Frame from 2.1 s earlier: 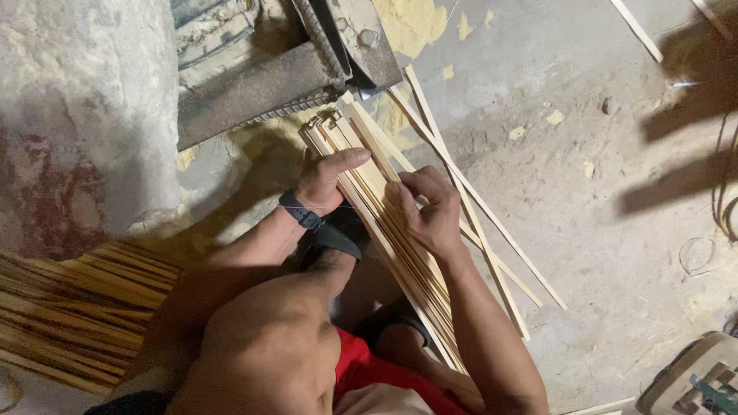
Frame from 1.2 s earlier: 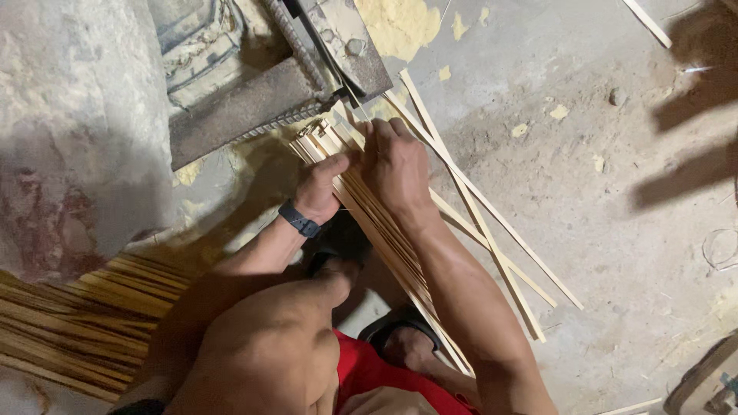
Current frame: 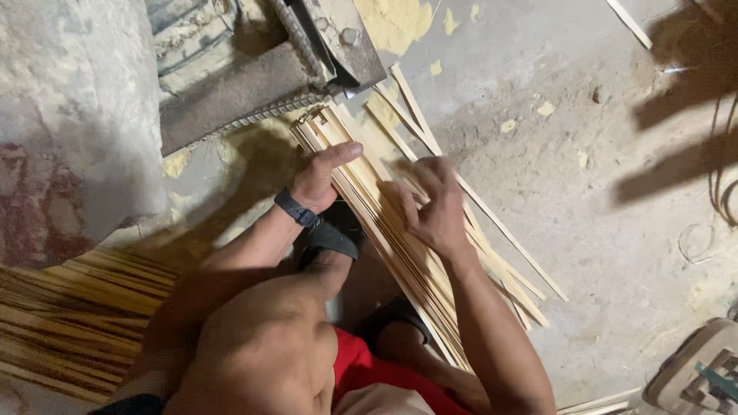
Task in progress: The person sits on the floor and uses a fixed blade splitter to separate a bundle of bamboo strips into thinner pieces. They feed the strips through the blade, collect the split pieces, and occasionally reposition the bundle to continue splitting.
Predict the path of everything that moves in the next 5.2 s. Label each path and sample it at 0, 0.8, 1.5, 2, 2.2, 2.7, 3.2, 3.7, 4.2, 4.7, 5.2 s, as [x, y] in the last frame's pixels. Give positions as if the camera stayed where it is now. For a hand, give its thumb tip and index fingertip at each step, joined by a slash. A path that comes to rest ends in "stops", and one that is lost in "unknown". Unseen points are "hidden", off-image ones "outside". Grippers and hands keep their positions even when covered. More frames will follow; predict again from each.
thin bamboo strip: hidden [366, 108] [389, 149] [406, 156] hidden hidden hidden hidden hidden hidden hidden
right hand: [397, 183]/[398, 166] [365, 118]/[372, 125] [391, 156]/[391, 151] [407, 158]/[402, 147] [394, 188]/[392, 171] [379, 139]/[375, 128] [391, 187]/[397, 163] [396, 149]/[395, 144] [363, 130]/[372, 100] [389, 148]/[388, 144] [406, 177]/[420, 156]

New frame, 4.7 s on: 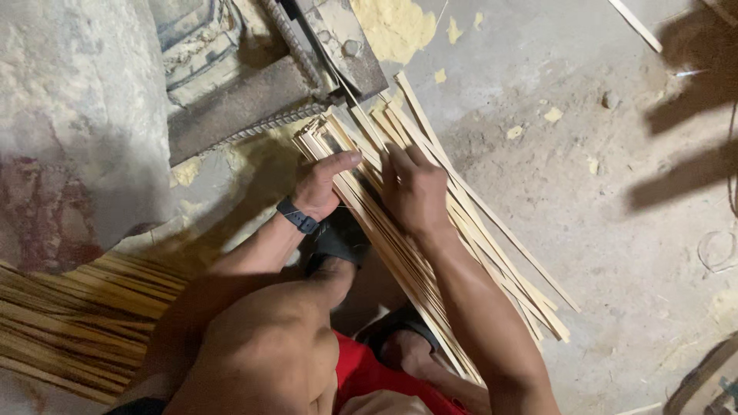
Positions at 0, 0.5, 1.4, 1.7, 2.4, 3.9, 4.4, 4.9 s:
right hand: [386, 157]/[386, 153] [401, 185]/[415, 165] [405, 171]/[407, 151] [389, 191]/[391, 177] [373, 145]/[376, 131] [404, 173]/[400, 159] [378, 143]/[375, 137] [413, 191]/[424, 170]

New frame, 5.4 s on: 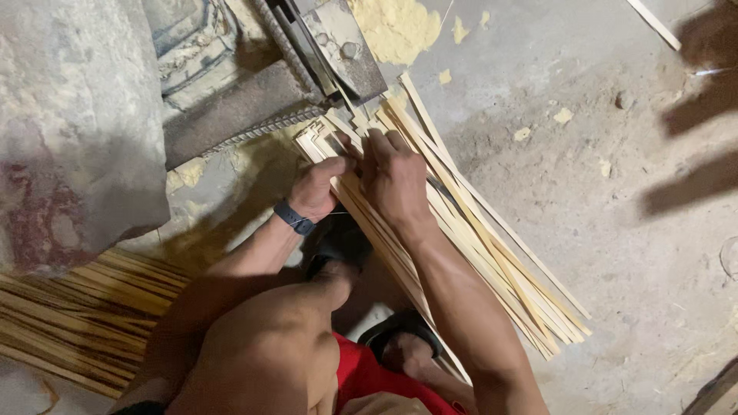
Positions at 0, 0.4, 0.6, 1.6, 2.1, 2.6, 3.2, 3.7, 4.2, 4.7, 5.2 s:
right hand: [366, 145]/[369, 148] [400, 185]/[405, 162] [393, 200]/[393, 192] [403, 189]/[397, 181] [363, 137]/[363, 132] [395, 193]/[392, 178] [393, 164]/[391, 151] [365, 142]/[363, 126] [397, 196]/[389, 185] [369, 141]/[373, 142] [400, 188]/[393, 175]

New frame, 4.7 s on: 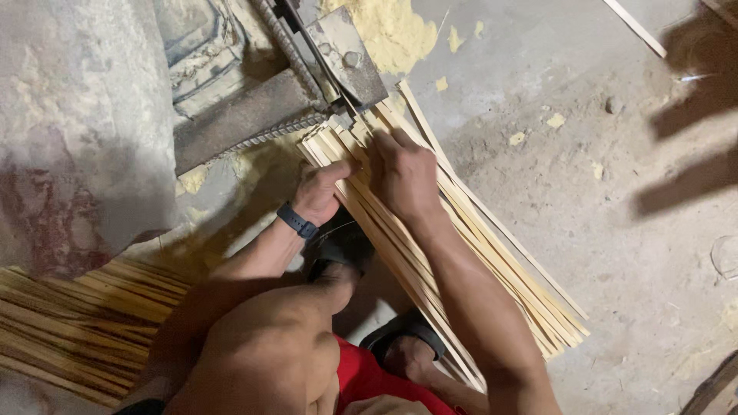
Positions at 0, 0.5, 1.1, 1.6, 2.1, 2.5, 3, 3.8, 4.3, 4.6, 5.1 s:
left hand: [347, 166]/[351, 162] [354, 165]/[362, 159] [350, 161]/[355, 154] [349, 171]/[356, 144] [359, 166]/[363, 159] [352, 168]/[356, 151] [349, 168]/[355, 161] [356, 162]/[363, 152] [343, 165]/[346, 148] [358, 162]/[359, 153] [351, 164]/[356, 151]
right hand: [373, 146]/[376, 146] [403, 191]/[396, 179] [377, 154]/[376, 147] [381, 163]/[379, 152] [395, 201]/[404, 178] [398, 199]/[394, 191] [384, 173]/[385, 170] [396, 195]/[390, 179] [366, 149]/[366, 126] [396, 169]/[393, 150] [392, 169]/[391, 167]

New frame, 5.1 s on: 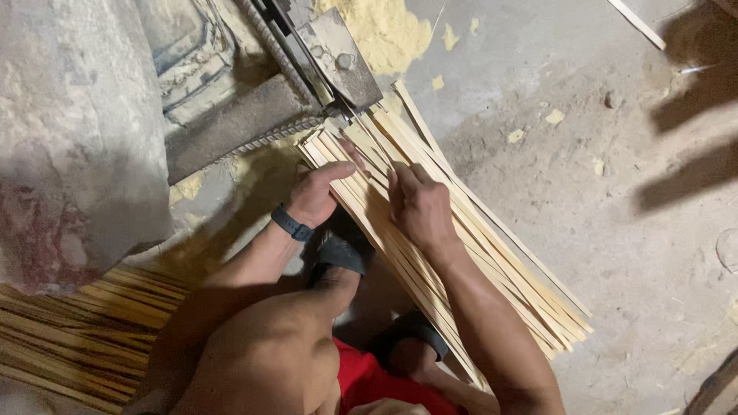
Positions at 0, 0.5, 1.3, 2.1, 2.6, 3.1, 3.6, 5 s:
right hand: [391, 171]/[390, 169] [380, 157]/[376, 144] [360, 158]/[360, 125] [371, 167]/[370, 158] [401, 187]/[397, 175] [367, 163]/[368, 153] [395, 202]/[392, 187] [400, 213]/[391, 196]

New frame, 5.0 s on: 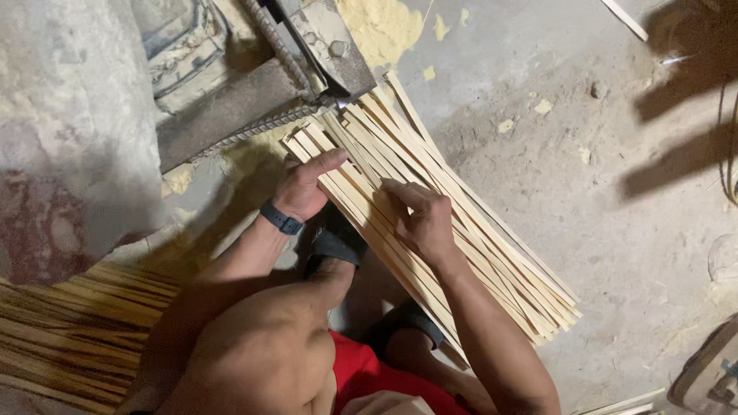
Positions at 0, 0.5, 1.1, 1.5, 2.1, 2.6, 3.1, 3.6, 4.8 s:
left hand: [339, 156]/[351, 149] [338, 151]/[344, 146] [348, 143]/[352, 135] [335, 150]/[341, 136] [346, 143]/[348, 137] [337, 144]/[342, 137] [353, 145]/[352, 133] [344, 144]/[344, 138] [340, 163]/[338, 144]
right hand: [397, 199]/[388, 183] [388, 168]/[382, 152] [393, 187]/[396, 164] [358, 138]/[356, 116] [392, 174]/[389, 164] [361, 146]/[358, 118] [400, 190]/[397, 167] [390, 161]/[384, 138] [398, 178]/[397, 164]

